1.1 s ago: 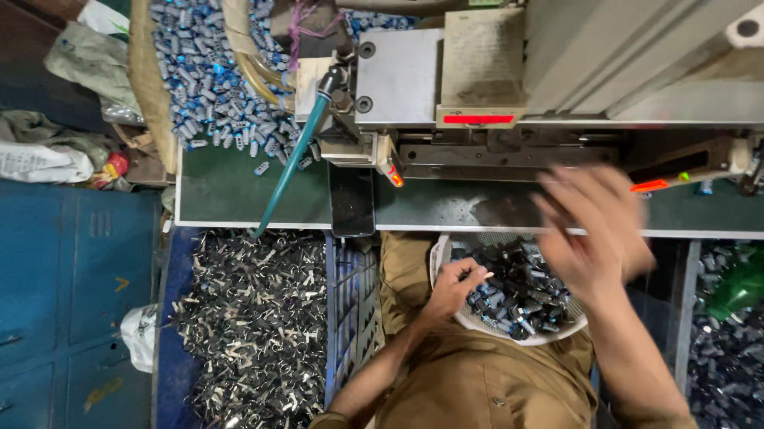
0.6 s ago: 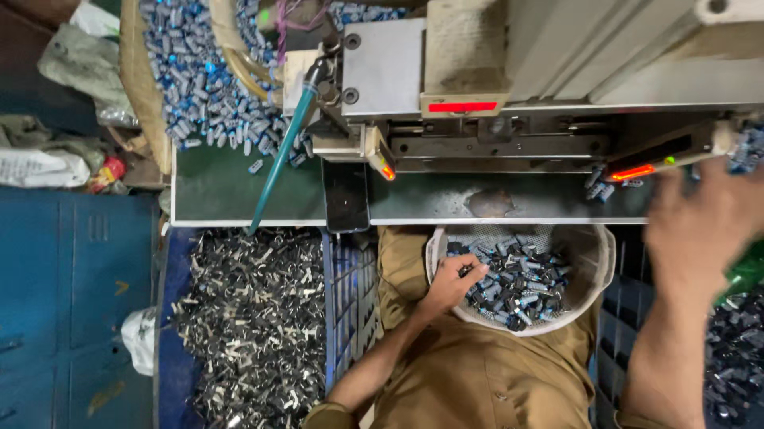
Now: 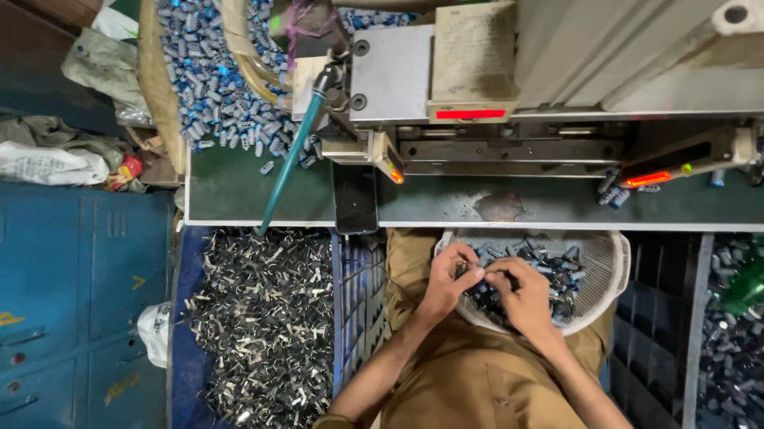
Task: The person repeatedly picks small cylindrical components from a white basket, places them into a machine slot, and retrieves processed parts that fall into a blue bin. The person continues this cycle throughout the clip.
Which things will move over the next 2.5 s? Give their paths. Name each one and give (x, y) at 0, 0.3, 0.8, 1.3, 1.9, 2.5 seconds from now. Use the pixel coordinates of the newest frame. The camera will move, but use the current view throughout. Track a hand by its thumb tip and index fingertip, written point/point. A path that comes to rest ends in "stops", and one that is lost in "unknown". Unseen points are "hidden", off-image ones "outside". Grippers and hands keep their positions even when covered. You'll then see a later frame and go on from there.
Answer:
small blue cylindrical component: hidden hidden (472, 259) (488, 265) (486, 270) (489, 135)
left hand: (478, 270)/(472, 263) (480, 274)/(480, 268) (479, 271)/(467, 260) (477, 270)/(477, 263) (480, 281)/(481, 269) (486, 279)/(483, 284)
right hand: (491, 273)/(490, 266) (491, 265)/(490, 259) (480, 282)/(478, 254) (490, 274)/(481, 256) (491, 264)/(503, 257) (506, 120)/(499, 115)

